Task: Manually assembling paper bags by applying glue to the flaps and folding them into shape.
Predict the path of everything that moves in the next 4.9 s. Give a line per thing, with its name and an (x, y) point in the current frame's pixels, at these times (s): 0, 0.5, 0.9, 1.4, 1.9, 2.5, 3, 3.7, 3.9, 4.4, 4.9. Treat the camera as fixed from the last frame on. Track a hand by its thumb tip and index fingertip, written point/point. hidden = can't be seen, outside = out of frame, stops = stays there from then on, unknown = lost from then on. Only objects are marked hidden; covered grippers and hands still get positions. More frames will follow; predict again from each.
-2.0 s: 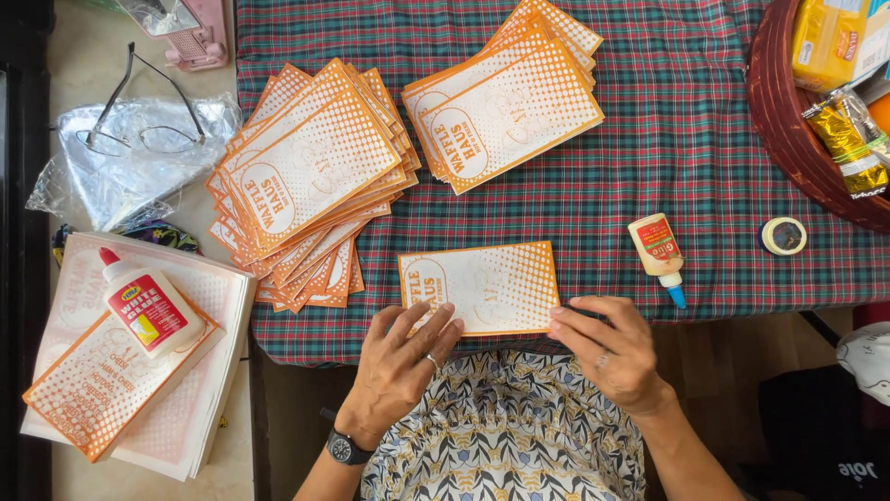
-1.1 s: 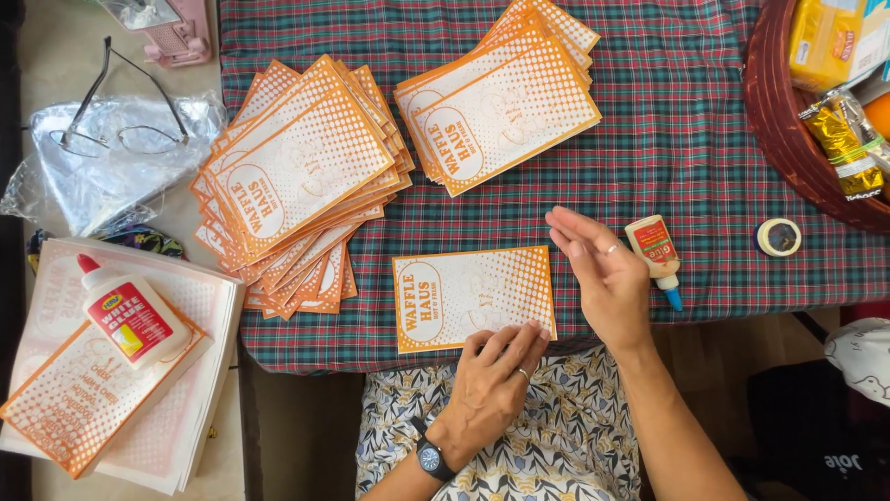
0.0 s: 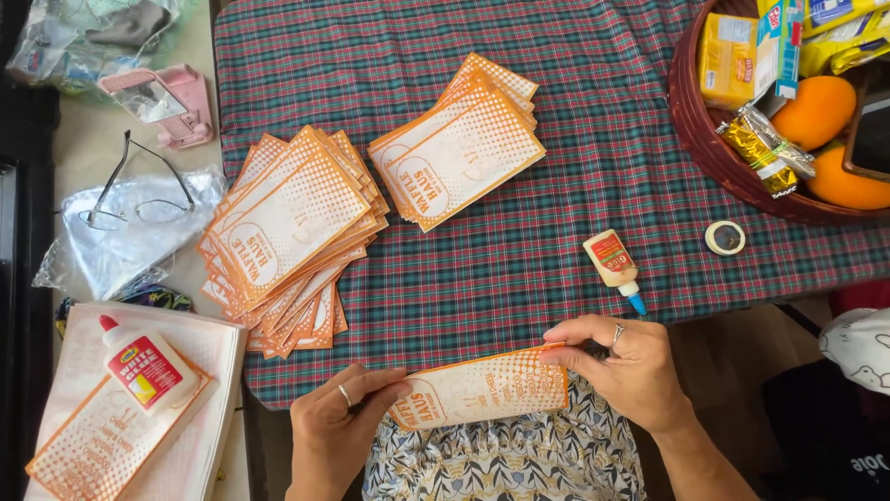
orange and white paper bag: (480, 388) (455, 304) (451, 307) (449, 313) (453, 320) (452, 325) (453, 355) (295, 212) stops
orange and white paper bag: (463, 159) (463, 159) (463, 159) (463, 159) (463, 159) (463, 159) (481, 219) (472, 296) (469, 296) (471, 290) (472, 281)
left hand: (404, 390)/(400, 372) (387, 351)/(391, 333) (493, 378)/(501, 353) (495, 362)/(511, 348) (464, 313)/(462, 276) (378, 317)/(362, 297) (410, 376)/(418, 333) (470, 341)/(474, 310) (482, 343)/(479, 314) (458, 270)/(463, 255) (510, 292)/(501, 256)
right hand: (543, 364)/(550, 335) (538, 341)/(530, 335) (542, 324)/(525, 314) (523, 268)/(514, 239) (501, 325)/(493, 281) (512, 241)/(499, 233) (515, 273)/(503, 259) (560, 318)/(553, 288) (561, 304)/(555, 269) (558, 302)/(546, 291) (605, 278)/(626, 251)

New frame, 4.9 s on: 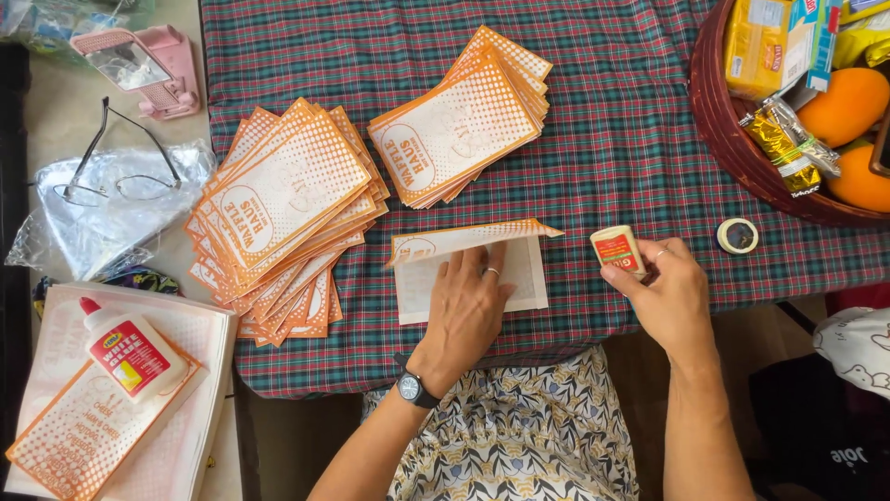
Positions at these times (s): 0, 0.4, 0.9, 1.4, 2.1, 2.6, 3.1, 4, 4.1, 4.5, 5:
orange and white paper bag: (470, 270) (467, 266) (463, 257) (464, 264) (459, 240) (456, 262) (448, 281) stops
small glue bottle with blue tip: (619, 253) (587, 237) (572, 216) (602, 292) (590, 308) (478, 325) (586, 287) (610, 258) stops
left hand: (508, 282)/(500, 245) (512, 281)/(494, 232) (523, 296)/(495, 225) (524, 297)/(496, 223) (522, 279)/(491, 222) (491, 254)/(484, 255) (487, 324)/(493, 301) (414, 340)/(421, 327) stops
right hand: (607, 270)/(630, 243) (576, 238)/(589, 223) (559, 215)/(574, 206) (591, 291)/(601, 281) (578, 309)/(592, 295) (477, 329)/(479, 314) (597, 279)/(615, 252) (540, 312)/(532, 302) (536, 313)/(529, 303) (532, 312)/(529, 302) (531, 308)/(529, 304)

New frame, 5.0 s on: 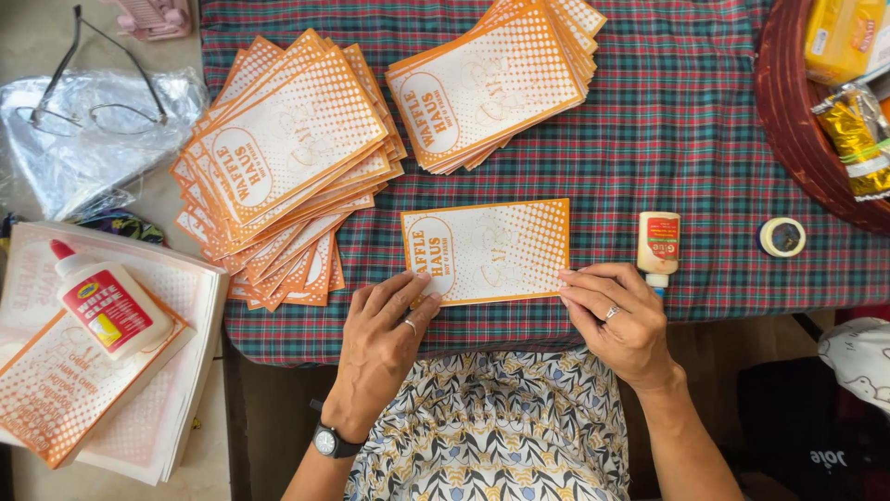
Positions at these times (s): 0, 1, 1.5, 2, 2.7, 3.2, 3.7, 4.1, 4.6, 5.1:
orange and white paper bag: (487, 252) (488, 254) (488, 255) (487, 254) (486, 255) (487, 259) (302, 161) (260, 137) stops
orange and white paper bag: (485, 86) (485, 86) (485, 86) (485, 86) (485, 86) (485, 86) (488, 92) (498, 251) stops
left hand: (430, 310)/(438, 295) (410, 303)/(424, 293) (419, 299)/(426, 289) (442, 283)/(461, 269) (409, 239)/(399, 218) (558, 351)/(503, 224) (275, 218)/(284, 140) (483, 289)/(479, 248) (484, 288)/(487, 287) (497, 256)/(479, 255)
right hand: (563, 289)/(562, 285) (560, 285)/(558, 291) (558, 283)/(550, 246) (563, 296)/(555, 207) (561, 293)/(551, 204) (571, 304)/(569, 194) (532, 127)/(500, 103) (535, 301)/(529, 268) (625, 283)/(601, 260) (601, 273)/(551, 261)

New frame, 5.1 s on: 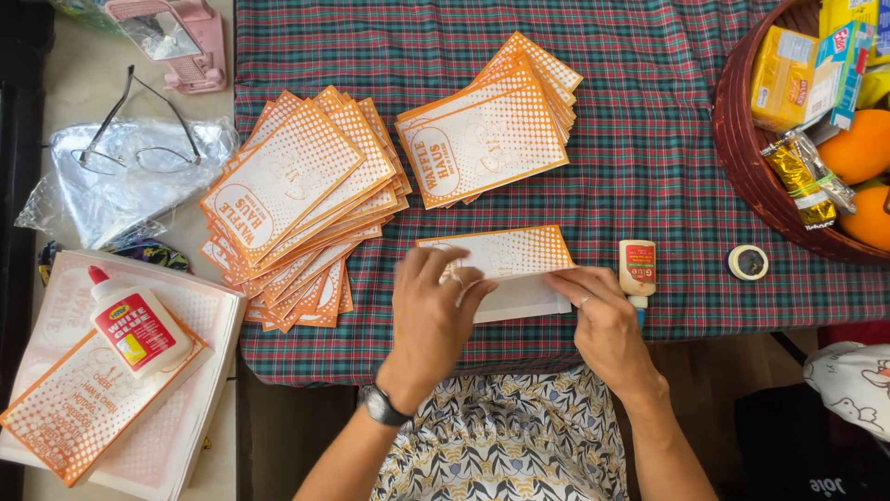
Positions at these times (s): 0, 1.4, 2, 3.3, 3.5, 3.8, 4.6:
orange and white paper bag: (495, 273) (492, 260) (493, 257) (489, 226) (487, 226) (487, 225) (496, 247)
small glue bottle with blue tip: (637, 271) (605, 221) (642, 293) (608, 318) (610, 315) (603, 314) (579, 308)
left hand: (495, 276)/(479, 276) (544, 294)/(526, 224) (549, 290)/(530, 221) (555, 280)/(528, 214) (559, 283)/(528, 215) (525, 273)/(532, 231) (528, 271)/(540, 256)
right hand: (589, 294)/(543, 284) (594, 219)/(610, 210) (639, 298)/(651, 287) (598, 323)/(617, 308) (596, 318)/(616, 303) (591, 317)/(609, 303) (599, 306)/(614, 283)

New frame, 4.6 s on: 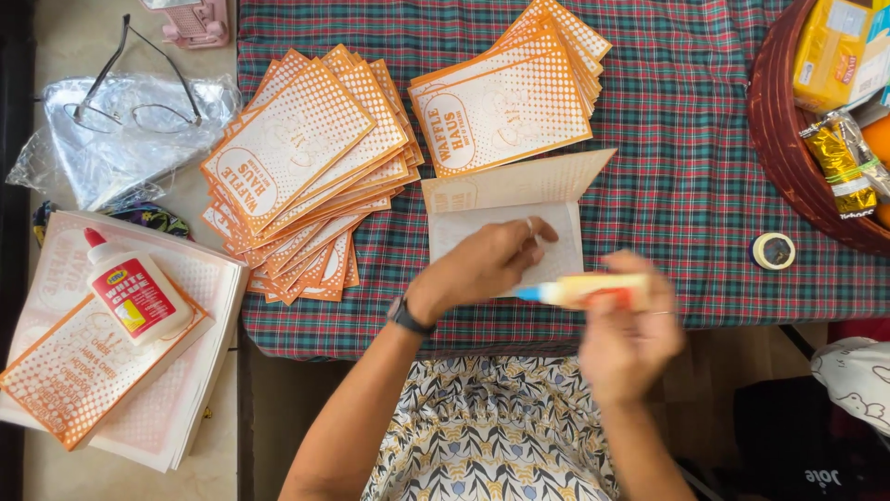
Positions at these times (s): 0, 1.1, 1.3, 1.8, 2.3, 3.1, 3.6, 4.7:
orange and white paper bag: (506, 227) (507, 250) (505, 251) (505, 249) (507, 249) (503, 254) (508, 253) (455, 334)
small glue bottle with blue tip: (592, 292) (642, 254) stops
left hand: (539, 253)/(552, 237) (459, 310)/(462, 291) (453, 311)/(461, 294) (448, 310)/(457, 287) (452, 307)/(460, 287) (542, 243)/(545, 208) (559, 249)/(550, 207) (443, 383)/(475, 334)
right hand: (614, 291)/(630, 267) (591, 291)/(587, 281) (583, 298)/(582, 284) (580, 291)/(578, 282) (579, 283)/(580, 272) (577, 293)/(557, 217) (581, 259)/(572, 205) (553, 279)/(548, 246)

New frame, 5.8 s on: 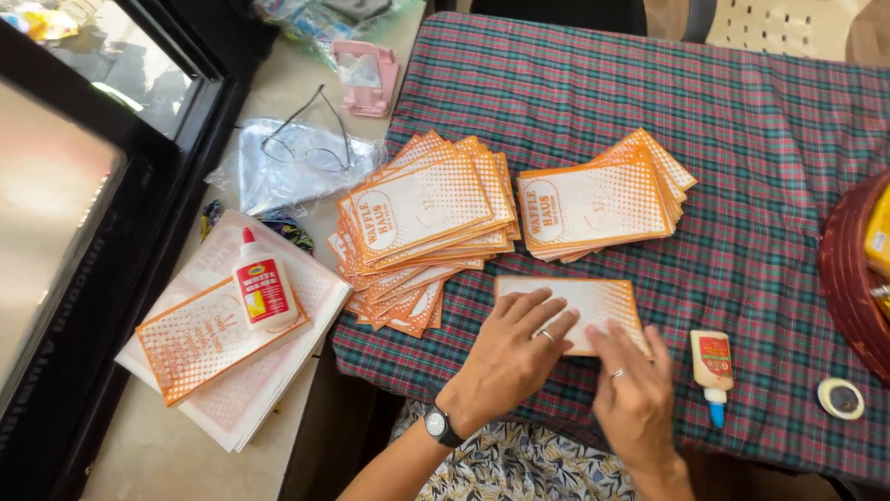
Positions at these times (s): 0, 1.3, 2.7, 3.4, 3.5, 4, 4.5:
orange and white paper bag: (573, 315) (545, 324) (536, 322) (536, 316) (537, 314) (540, 301) (541, 314)
small glue bottle with blue tip: (712, 366) (705, 365) (669, 372) (689, 401) (690, 402) (654, 398) (608, 387)
left hand: (572, 338)/(576, 313) (600, 334)/(588, 309) (594, 366)/(585, 292) (597, 359)/(588, 292) (598, 358)/(590, 293) (611, 362)/(589, 290) (586, 328)/(587, 305)
right hand: (609, 355)/(590, 332) (698, 363)/(736, 340) (662, 370)/(673, 363) (689, 405)/(710, 399) (689, 406)/(710, 400) (644, 403)/(666, 388) (604, 393)/(622, 378)

